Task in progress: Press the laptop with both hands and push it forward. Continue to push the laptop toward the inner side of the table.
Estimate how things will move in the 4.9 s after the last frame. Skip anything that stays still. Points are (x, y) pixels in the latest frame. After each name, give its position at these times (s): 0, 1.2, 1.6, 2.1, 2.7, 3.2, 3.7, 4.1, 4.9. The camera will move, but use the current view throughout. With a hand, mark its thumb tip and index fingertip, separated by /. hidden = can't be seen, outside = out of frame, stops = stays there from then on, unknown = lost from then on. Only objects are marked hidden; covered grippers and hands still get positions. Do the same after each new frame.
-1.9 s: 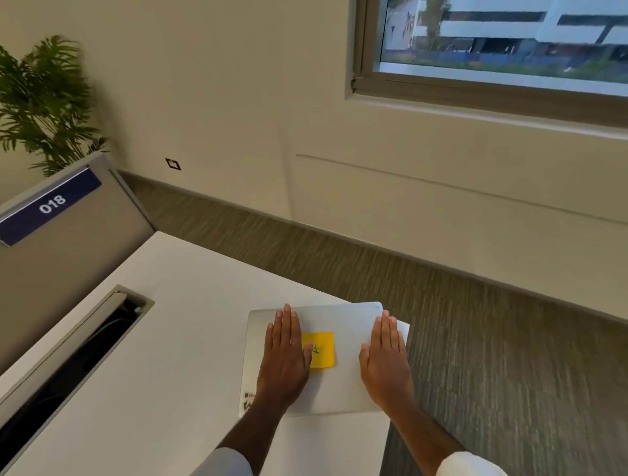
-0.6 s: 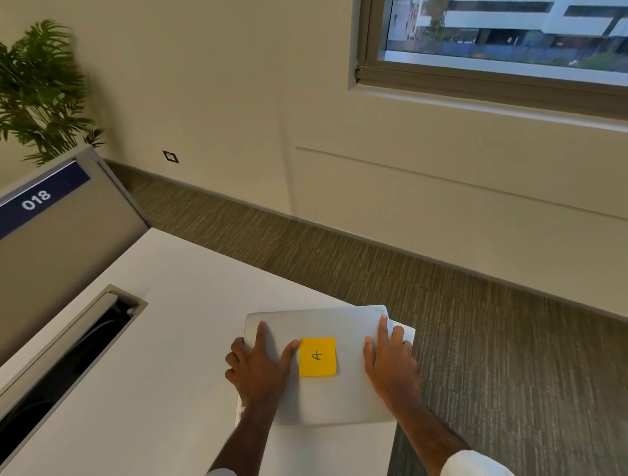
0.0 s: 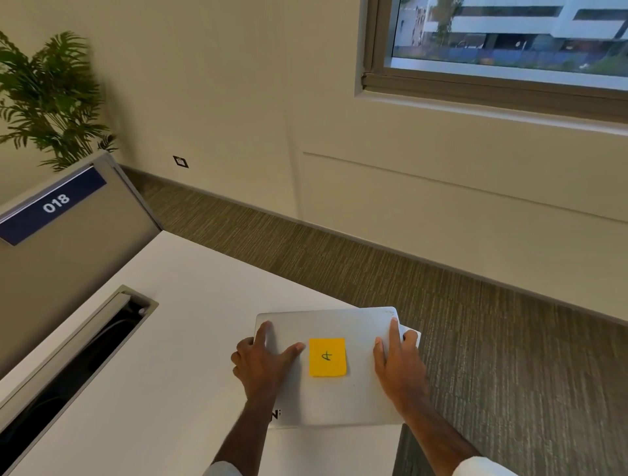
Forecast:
silver laptop with yellow sticky note: (328, 365) (310, 384) (283, 398) (233, 426) outside outside outside outside outside
left hand: (301, 344)/(266, 326) (280, 362)/(238, 335) (249, 379)/(203, 352) (192, 413)/(140, 388) outside outside outside outside outside
right hand: (380, 340)/(397, 320) (361, 349)/(382, 322) (334, 357)/(354, 325) (284, 374)/(305, 334) (199, 433)/(224, 378) outside/(151, 430) outside outside outside

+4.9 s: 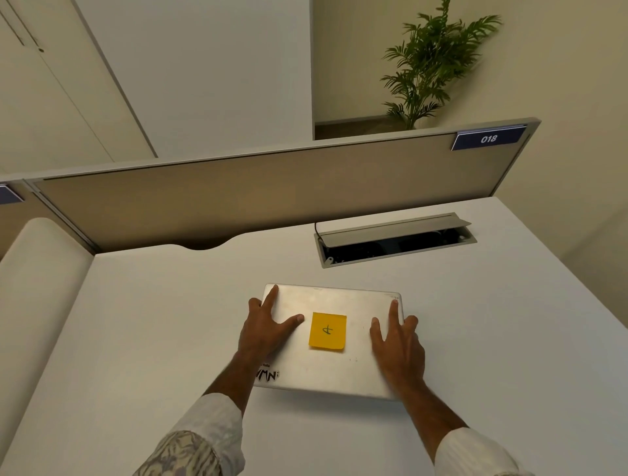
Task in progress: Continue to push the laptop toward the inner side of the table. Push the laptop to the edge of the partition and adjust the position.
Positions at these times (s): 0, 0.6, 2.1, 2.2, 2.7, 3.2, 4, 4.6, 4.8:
silver laptop with yellow sticky note: (330, 340) (331, 349) (334, 348) (335, 349) (335, 349) (335, 349) (335, 349) (341, 344) (343, 344)
left hand: (302, 314)/(272, 288) (302, 327)/(280, 297) (301, 323)/(285, 297) (301, 322)/(285, 297) (307, 322)/(286, 293) (306, 323)/(282, 303) (310, 323)/(277, 309) (314, 315)/(284, 293) (316, 315)/(286, 291)
right hand: (377, 321)/(400, 302) (377, 332)/(399, 315) (375, 335)/(398, 321) (376, 336)/(398, 321) (378, 333)/(397, 313) (375, 334)/(396, 317) (371, 337)/(398, 324) (380, 331)/(409, 312) (383, 330)/(412, 311)

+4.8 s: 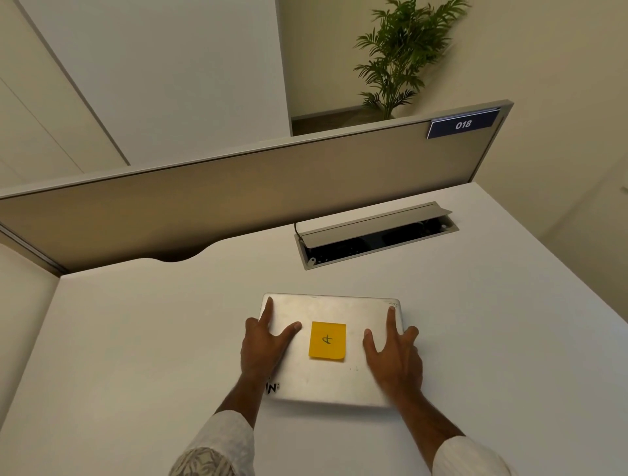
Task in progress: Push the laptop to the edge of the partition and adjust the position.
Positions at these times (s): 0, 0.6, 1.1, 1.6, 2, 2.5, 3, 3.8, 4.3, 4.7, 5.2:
silver laptop with yellow sticky note: (330, 349) (328, 350) (297, 359) (286, 361) (289, 365) (292, 369) stops
left hand: (299, 322)/(266, 299) (295, 325)/(261, 301) (260, 338)/(222, 316) (244, 350)/(204, 331) (249, 357)/(210, 340) (259, 366)/(216, 343) (261, 371)/(221, 342) stops
right hand: (369, 331)/(398, 308) (367, 331)/(396, 307) (335, 333)/(361, 302) (323, 328)/(345, 296) (325, 331)/(345, 301) (327, 338)/(346, 309) (329, 342)/(347, 314) stops

